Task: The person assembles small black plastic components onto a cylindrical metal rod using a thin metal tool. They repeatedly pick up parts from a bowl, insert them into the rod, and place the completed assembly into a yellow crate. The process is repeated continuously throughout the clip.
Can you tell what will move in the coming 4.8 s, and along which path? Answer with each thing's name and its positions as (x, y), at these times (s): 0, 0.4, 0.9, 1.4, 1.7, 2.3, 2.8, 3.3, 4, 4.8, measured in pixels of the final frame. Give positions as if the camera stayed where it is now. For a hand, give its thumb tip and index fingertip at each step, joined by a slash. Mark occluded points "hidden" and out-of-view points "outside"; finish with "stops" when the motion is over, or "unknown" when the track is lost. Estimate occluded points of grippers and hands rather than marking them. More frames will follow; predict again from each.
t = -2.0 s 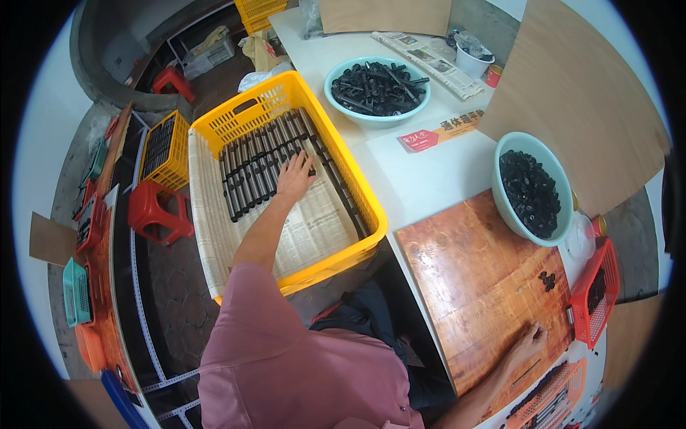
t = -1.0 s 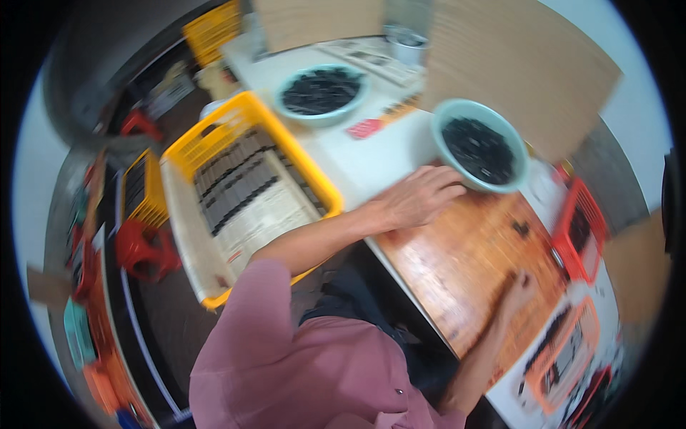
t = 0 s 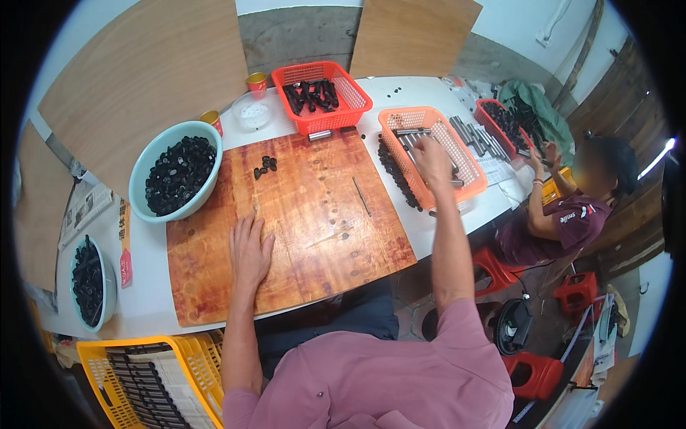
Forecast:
silver metal tube with oval hole: (456, 183) (438, 173) (356, 174) (295, 217) (290, 216) (277, 214) (280, 214) (280, 214) (275, 213) (271, 210)
left hand: (270, 238)/(259, 221) (271, 236)/(262, 221) (279, 222)/(280, 212) (292, 207)/(299, 199) (286, 206)/(296, 198) (278, 204)/(287, 196) (277, 204)/(286, 196) (276, 205)/(284, 196) (274, 202)/(280, 192) (268, 201)/(274, 191)
right hand: (418, 148)/(418, 148) (447, 184)/(447, 182) (363, 189)/(370, 179) (296, 223)/(310, 213) (307, 211)/(311, 210) (334, 144)/(330, 130) (360, 140)/(362, 133) (421, 144)/(422, 143) (303, 166)/(298, 160) (302, 174)/(297, 162)

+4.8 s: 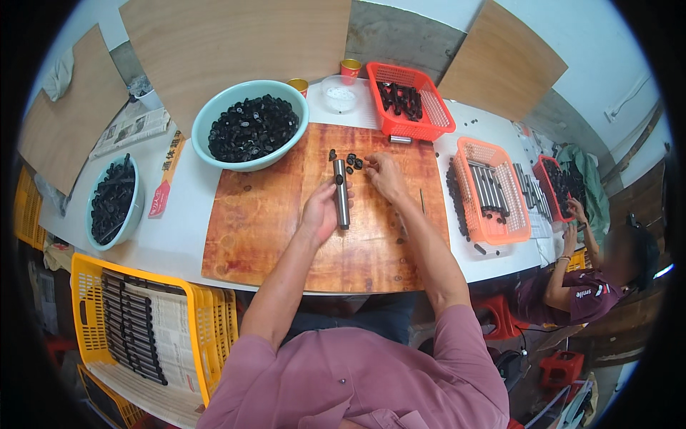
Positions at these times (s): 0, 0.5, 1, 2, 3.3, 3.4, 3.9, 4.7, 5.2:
silver metal tube with oval hole: (342, 194) (343, 194) (344, 194) (350, 200) (346, 206) (343, 208) (340, 208) (344, 214) (347, 219)
small black oval plastic piece: (367, 163) (360, 162) (375, 184) (354, 186) hidden hidden hidden hidden hidden
left hand: (334, 184)/(342, 176) (336, 184)/(344, 175) (336, 185)/(344, 176) (348, 188)/(353, 173) (344, 187)/(355, 186) (344, 185)/(356, 189) (340, 184)/(352, 191) (349, 197)/(356, 200) (355, 213)/(358, 207)
right hand: (370, 169)/(369, 156) (365, 164)/(366, 158) (377, 183)/(381, 177) (360, 193)/(361, 183) (360, 189)/(363, 179) (365, 186)/(366, 179) (363, 186)/(362, 185) (373, 178)/(365, 182) (370, 179)/(361, 186)

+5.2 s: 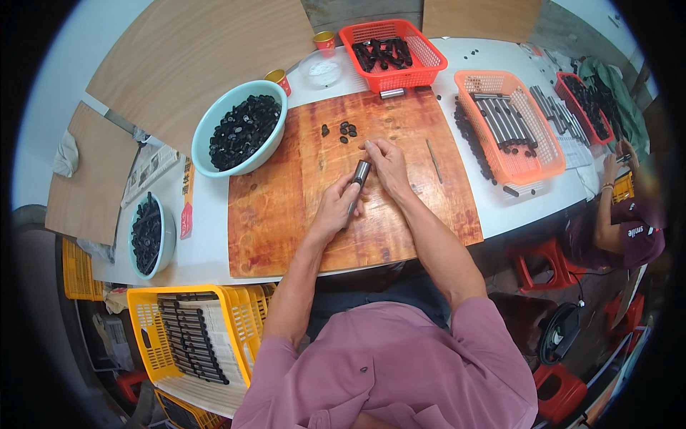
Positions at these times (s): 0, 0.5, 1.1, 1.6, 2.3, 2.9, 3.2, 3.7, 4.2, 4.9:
silver metal tube with oval hole: (354, 191) (350, 185) (347, 178) (350, 174) (355, 177) (352, 182) (356, 183) (355, 184) (359, 185) (339, 179)
left hand: (358, 183)/(364, 175) (352, 177)/(358, 184) (353, 180)/(350, 165) (356, 180)/(353, 164) (357, 184)/(357, 170) (357, 186)/(354, 173) (360, 188)/(355, 175) (358, 188)/(354, 175) (359, 192)/(356, 179) (341, 165)/(347, 167)
right hand: (367, 144)/(363, 153) (359, 155)/(358, 162) (363, 150)/(360, 152) (368, 161)/(364, 157) (370, 150)/(372, 152) (362, 142)/(369, 140) (364, 144)/(369, 142) (364, 145)/(369, 143) (364, 150)/(369, 146) (380, 131)/(381, 137)

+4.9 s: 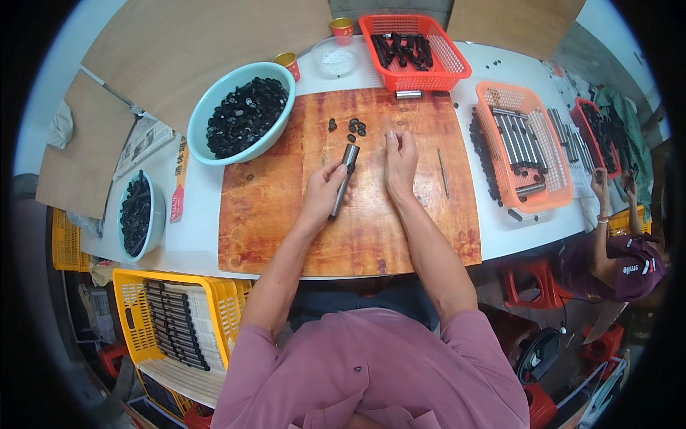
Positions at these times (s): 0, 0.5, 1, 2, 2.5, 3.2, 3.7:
small black oval plastic piece: hidden hidden hidden (377, 158) (395, 164) (350, 168) (352, 173)
left hand: (346, 166)/(352, 168) (341, 165)/(354, 176) (345, 168)/(357, 177) (338, 171)/(343, 154) (341, 174)/(348, 157) (346, 176)/(354, 155) (347, 179)/(356, 158)
right hand: (391, 133)/(391, 140) (384, 135)/(385, 140) (381, 136)/(382, 142) (380, 160)/(378, 153) (399, 169)/(401, 157) (354, 175)/(353, 163) (358, 178)/(356, 166)

